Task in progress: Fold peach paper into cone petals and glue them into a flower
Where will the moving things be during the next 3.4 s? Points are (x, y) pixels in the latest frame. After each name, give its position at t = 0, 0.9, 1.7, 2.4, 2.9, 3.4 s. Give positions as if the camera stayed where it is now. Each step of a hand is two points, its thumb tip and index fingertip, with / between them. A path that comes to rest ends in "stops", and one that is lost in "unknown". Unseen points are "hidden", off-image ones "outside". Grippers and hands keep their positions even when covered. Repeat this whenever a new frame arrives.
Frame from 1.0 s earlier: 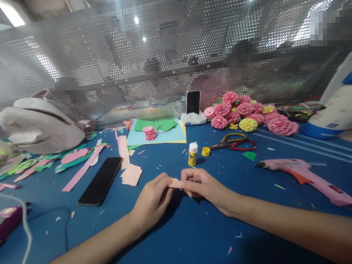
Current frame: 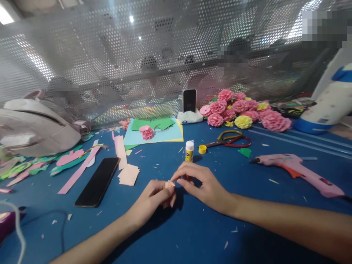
peach folded paper flower: (170, 186) (171, 187) (170, 183) (174, 190) (177, 193) (174, 186)
left hand: (176, 183)/(171, 207) (176, 183)/(171, 209) (170, 180)/(170, 198) (172, 190)/(175, 203) (170, 194)/(176, 204) (177, 191)/(179, 196)
right hand: (178, 180)/(173, 184) (176, 188)/(179, 192) (178, 188)/(174, 190) (181, 198)/(181, 192) (181, 191)/(179, 191) (179, 184)/(180, 186)

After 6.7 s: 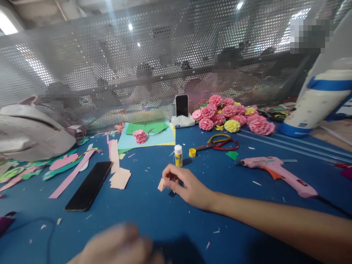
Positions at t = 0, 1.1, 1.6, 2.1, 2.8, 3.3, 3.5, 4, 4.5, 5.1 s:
peach folded paper flower: (162, 184) (162, 176) (160, 180) (158, 181) (156, 180) (159, 183) (157, 182) (159, 184) (161, 184) (153, 174)
yellow glue stick: (178, 155) (178, 155) (178, 155) (178, 155) (178, 155) (178, 155) (178, 155) (178, 155) (178, 155) (169, 154)
right hand: (163, 180)/(166, 184) (163, 173)/(166, 176) (162, 180)/(163, 181) (162, 180)/(162, 182) (164, 175)/(160, 179) (162, 185)/(164, 187) (162, 188)/(159, 184) (158, 187)/(160, 180) (159, 185)/(163, 184) (172, 161)/(168, 156)

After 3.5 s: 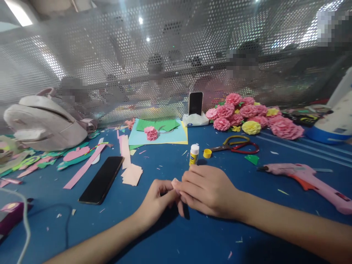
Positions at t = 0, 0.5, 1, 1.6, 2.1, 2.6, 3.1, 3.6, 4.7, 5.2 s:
peach folded paper flower: (175, 183) (178, 186) (179, 186) (170, 175) (173, 181) (175, 182) (175, 182) (174, 182) (173, 175) (173, 177)
yellow glue stick: (194, 155) (194, 155) (194, 155) (186, 154) (194, 181) (192, 189) (191, 190) (189, 193) (194, 195) (201, 181)
left hand: (183, 186)/(185, 207) (186, 187)/(187, 205) (188, 189)/(190, 203) (175, 176)/(174, 193) (179, 180)/(173, 198) (180, 181)/(176, 198) (180, 181)/(175, 199) (179, 179)/(175, 197) (174, 178)/(176, 194) (173, 177)/(174, 196)
right hand: (182, 190)/(177, 185) (178, 189)/(178, 182) (178, 186)/(181, 185) (189, 161)/(185, 156) (187, 182)/(191, 180) (183, 187)/(191, 189) (183, 189)/(189, 189) (183, 192)/(186, 192) (187, 194)/(190, 189) (194, 179)/(195, 174)

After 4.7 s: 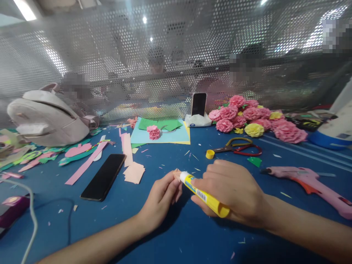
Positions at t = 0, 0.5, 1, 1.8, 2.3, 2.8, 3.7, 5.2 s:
peach folded paper flower: (178, 175) (178, 176) (180, 179) (185, 180) (194, 192) (190, 190) (188, 193) (191, 200)
yellow glue stick: (204, 194) (213, 180) (193, 151) (200, 157) stops
left hand: (179, 177)/(180, 194) (178, 176)/(178, 196) (180, 180)/(185, 190) (184, 180)/(191, 194) (192, 191)/(197, 207) (191, 197)/(189, 200) (190, 194)/(186, 192) (194, 201)/(189, 200)
right hand: (194, 193)/(197, 188) (201, 179)/(202, 174) (194, 157)/(188, 152) (201, 155)/(201, 146) (191, 182)/(193, 186) (191, 182)/(193, 186) (186, 187)/(189, 191) (185, 191)/(194, 195)

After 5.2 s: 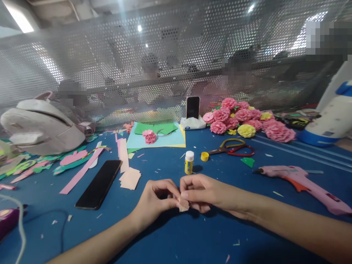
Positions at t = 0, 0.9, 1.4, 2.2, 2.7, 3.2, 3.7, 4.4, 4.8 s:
peach folded paper flower: (183, 204) (184, 208) (177, 186) (176, 182) (178, 185) (176, 185) (176, 182) (175, 186) (175, 189)
left hand: (186, 204)/(182, 204) (187, 207)/(182, 204) (177, 186)/(176, 187) (175, 183)/(172, 180) (174, 185)/(175, 181) (170, 181)/(170, 181) (170, 183)/(170, 178) (169, 181)/(169, 180) (170, 181)/(170, 182)
right hand: (177, 195)/(186, 198) (179, 201)/(183, 201) (179, 191)/(175, 179) (179, 185)/(182, 182) (178, 189)/(182, 180) (181, 186)/(188, 180) (182, 181)/(180, 180) (185, 185)/(180, 185) (185, 188)/(179, 188)

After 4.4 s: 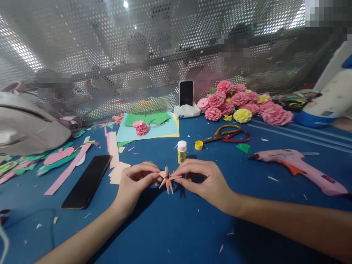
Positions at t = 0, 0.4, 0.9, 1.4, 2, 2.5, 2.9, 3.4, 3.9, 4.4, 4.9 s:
peach folded paper flower: (166, 180) (166, 183) (166, 187) (167, 189) (168, 191) (168, 193) (167, 194) (166, 191) (165, 188) (167, 189) (168, 193)
left hand: (159, 175)/(160, 174) (160, 175)/(160, 176) (161, 177)/(162, 180) (161, 178)/(162, 183) (161, 181)/(161, 185) (162, 183)/(162, 188) (162, 184)/(160, 186) (161, 181)/(159, 183) (160, 178)/(158, 181) (160, 182)/(157, 185) (160, 186)/(157, 188)
right hand: (176, 178)/(171, 179) (176, 182)/(170, 182) (175, 185)/(169, 186) (174, 186)/(170, 187) (174, 185)/(171, 186) (171, 186)/(172, 187) (176, 191)/(174, 192) (177, 192)/(178, 193) (177, 189)/(178, 190) (177, 186)/(177, 186) (177, 192)/(178, 191)

